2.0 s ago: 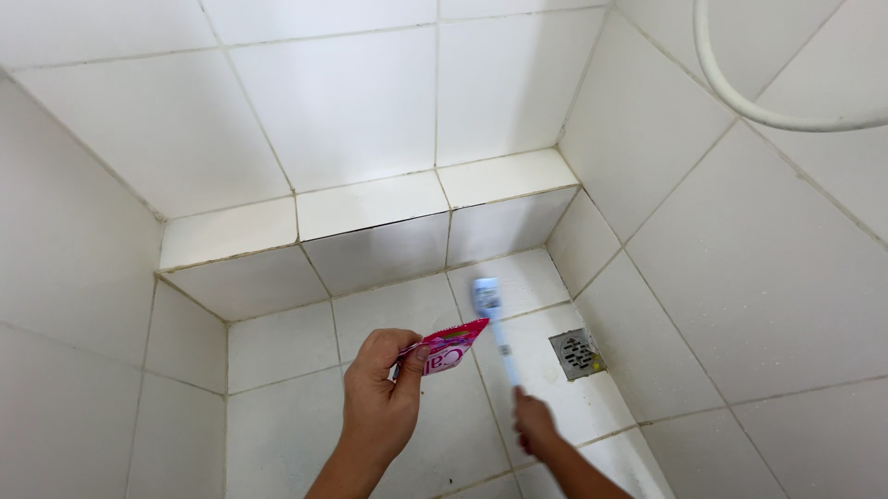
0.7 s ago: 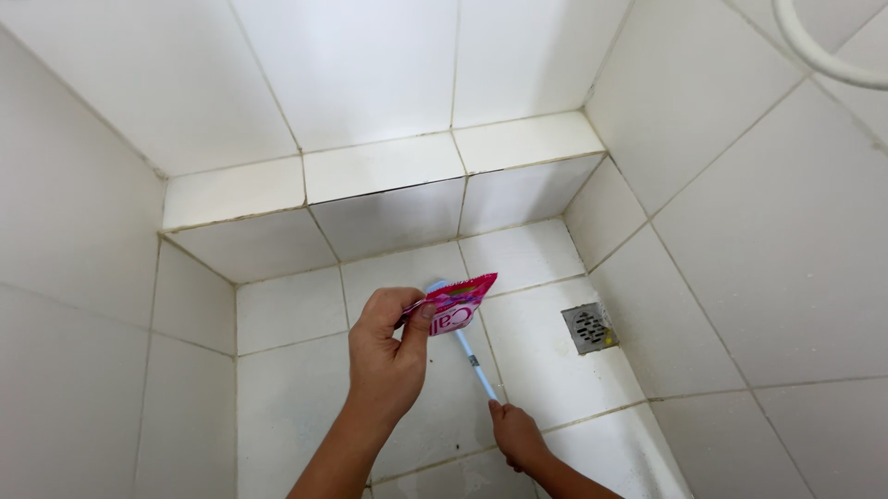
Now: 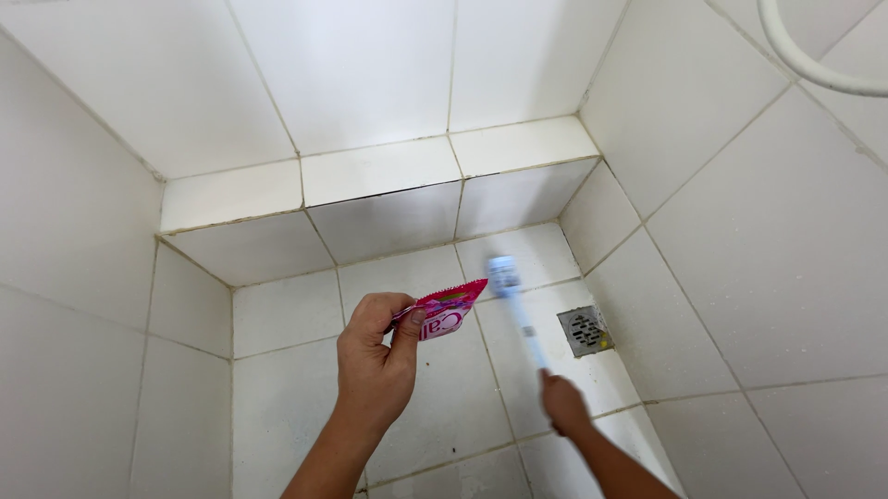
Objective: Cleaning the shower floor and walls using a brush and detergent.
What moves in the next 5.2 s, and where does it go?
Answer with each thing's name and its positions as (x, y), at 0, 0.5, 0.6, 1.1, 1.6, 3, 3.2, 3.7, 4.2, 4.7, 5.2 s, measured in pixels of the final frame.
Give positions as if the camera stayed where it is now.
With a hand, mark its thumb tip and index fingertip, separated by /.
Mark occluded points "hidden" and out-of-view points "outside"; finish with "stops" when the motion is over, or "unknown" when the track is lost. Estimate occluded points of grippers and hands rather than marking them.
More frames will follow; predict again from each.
pink detergent sachet: (443, 310) (439, 308) (427, 308) (415, 305) (442, 310) (436, 320) (420, 317) (398, 310) (406, 315) (411, 311) (407, 308)
light blue long-handled scrub brush: (524, 322) (507, 316) (526, 307) (509, 299) (488, 352) (294, 390) (268, 396) (273, 346) (296, 336) (360, 320) (289, 334)
left hand: (420, 311)/(418, 308) (414, 309)/(414, 307) (404, 309)/(402, 307) (391, 306)/(389, 306) (419, 308)/(418, 306) (410, 324)/(412, 322) (392, 321)/(396, 316) (371, 318)/(373, 316) (379, 318)/(380, 317) (385, 315)/(386, 312) (378, 311)/(379, 309)
right hand: (545, 370)/(544, 397) (514, 364)/(512, 389) (521, 352)/(512, 377) (511, 338)/(505, 364) (498, 402)/(496, 431) (320, 434)/(324, 466) (306, 425)/(308, 455) (293, 392)/(297, 423) (331, 377)/(335, 396) (398, 351)/(395, 367) (322, 370)/(329, 389)

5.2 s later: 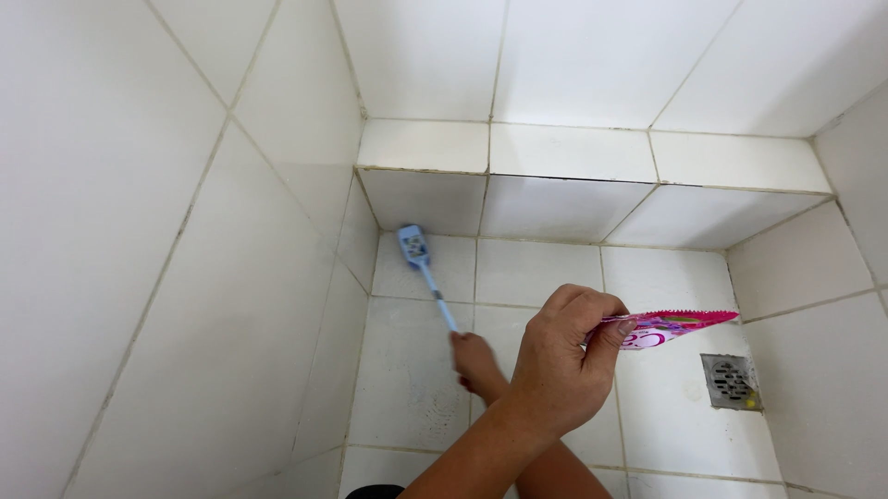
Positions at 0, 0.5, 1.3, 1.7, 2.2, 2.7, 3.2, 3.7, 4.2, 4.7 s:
pink detergent sachet: (662, 328) (675, 341) (716, 353) (731, 360) (712, 360) (698, 358) (694, 351) (667, 332) (685, 339) (680, 335)
light blue long-handled scrub brush: (434, 288) (607, 365) (674, 378) (684, 377) (696, 368) (734, 368) (698, 335) (643, 347) (604, 360) (579, 360)
left hand: (625, 320)/(622, 318) (642, 330)/(642, 326) (687, 342)/(684, 340) (699, 348)/(697, 348) (685, 349)/(682, 346) (673, 346)/(670, 345) (666, 341)/(662, 338) (644, 326)/(639, 324) (659, 332)/(654, 329) (652, 326)/(646, 323)
right hand: (455, 332)/(454, 350) (608, 389)/(598, 409) (662, 434)/(642, 449) (668, 430)/(649, 448) (677, 417)/(653, 435) (734, 418)/(719, 443) (675, 375)/(660, 398) (643, 403)/(625, 426) (615, 417)/(599, 441) (582, 414)/(566, 440)

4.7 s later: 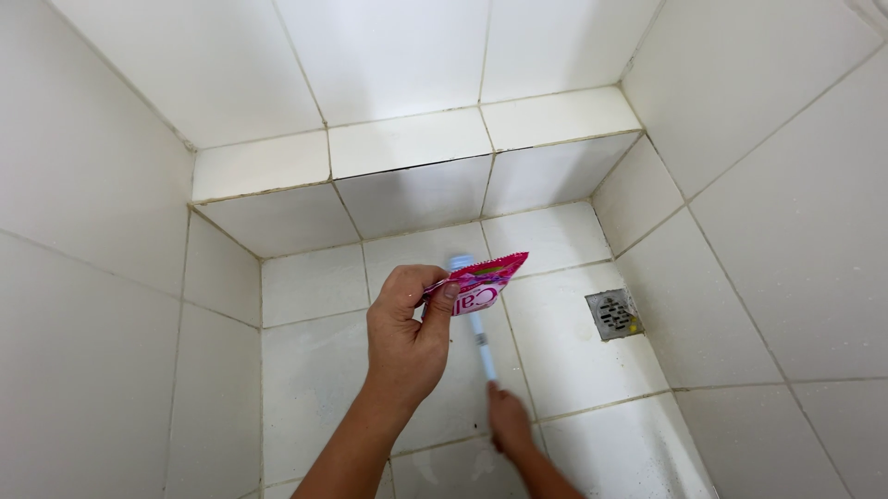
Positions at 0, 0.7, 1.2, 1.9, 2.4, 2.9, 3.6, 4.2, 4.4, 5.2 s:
pink detergent sachet: (479, 284) (474, 283) (483, 282) (480, 288) (476, 288) (480, 289) (486, 284) (499, 285) (493, 287) (490, 288)
light blue long-handled scrub brush: (480, 331) (441, 395) (473, 378) (512, 357) (564, 316) (574, 312) (576, 311) (481, 341) (452, 384) (530, 392)
left hand: (452, 285)/(449, 283) (450, 284)/(448, 282) (459, 283)/(457, 282) (455, 286)/(455, 286) (451, 288)/(449, 286) (455, 287)/(454, 287) (461, 284)/(459, 284) (473, 285)/(472, 285) (466, 287)/(463, 285) (466, 287)/(464, 286)
right hand: (495, 380)/(490, 409) (446, 402)/(445, 432) unknown

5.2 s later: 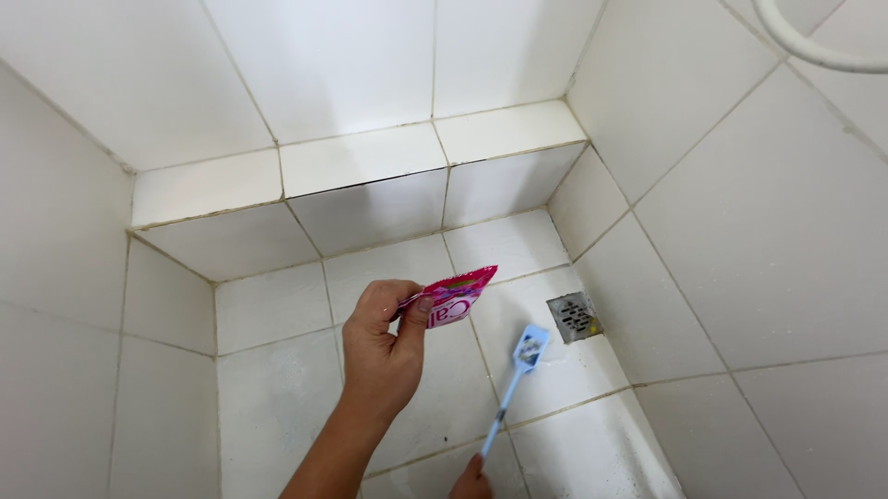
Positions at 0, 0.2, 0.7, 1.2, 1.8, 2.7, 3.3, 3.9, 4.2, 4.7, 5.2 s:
pink detergent sachet: (451, 298) (462, 296) (465, 314) (430, 295) (398, 280) (406, 284) (424, 284) (422, 280) (425, 285) (489, 320) (486, 338)
light blue long-handled scrub brush: (506, 399) (517, 348) (530, 329) (524, 300) (466, 288) (571, 266) (520, 266) (421, 339) (472, 333) (443, 299) (359, 369)
left hand: (426, 298)/(425, 296) (438, 297)/(435, 293) (440, 312)/(439, 310) (407, 297)/(405, 293) (372, 285)/(372, 279) (381, 288)/(379, 286) (398, 288)/(395, 286) (396, 282)/(392, 282) (398, 288)/(394, 284) (457, 323)/(457, 315) (457, 341)/(458, 334)
right hand: (482, 453)/(464, 476) (492, 402)/(470, 427) (512, 375)/(497, 402) (515, 352)/(510, 360) (483, 332)/(481, 349) (575, 293)/(577, 313) (542, 298)/(547, 318) (460, 379)/(466, 393) (488, 385)/(493, 402) (492, 397)/(498, 408) (404, 393)/(417, 407)

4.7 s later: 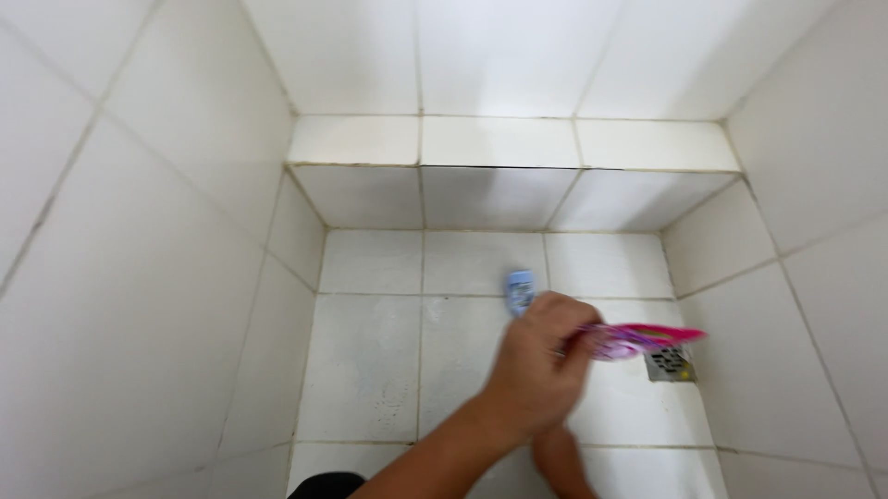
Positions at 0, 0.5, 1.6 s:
pink detergent sachet: (633, 340) (631, 357) (612, 343)
light blue long-handled scrub brush: (522, 298) (431, 344) (365, 370)
left hand: (594, 333)/(596, 325) (595, 351)/(597, 344) (575, 340)/(573, 339)
right hand: (551, 409)/(553, 421) (470, 379)/(477, 396) (414, 404)/(428, 417)

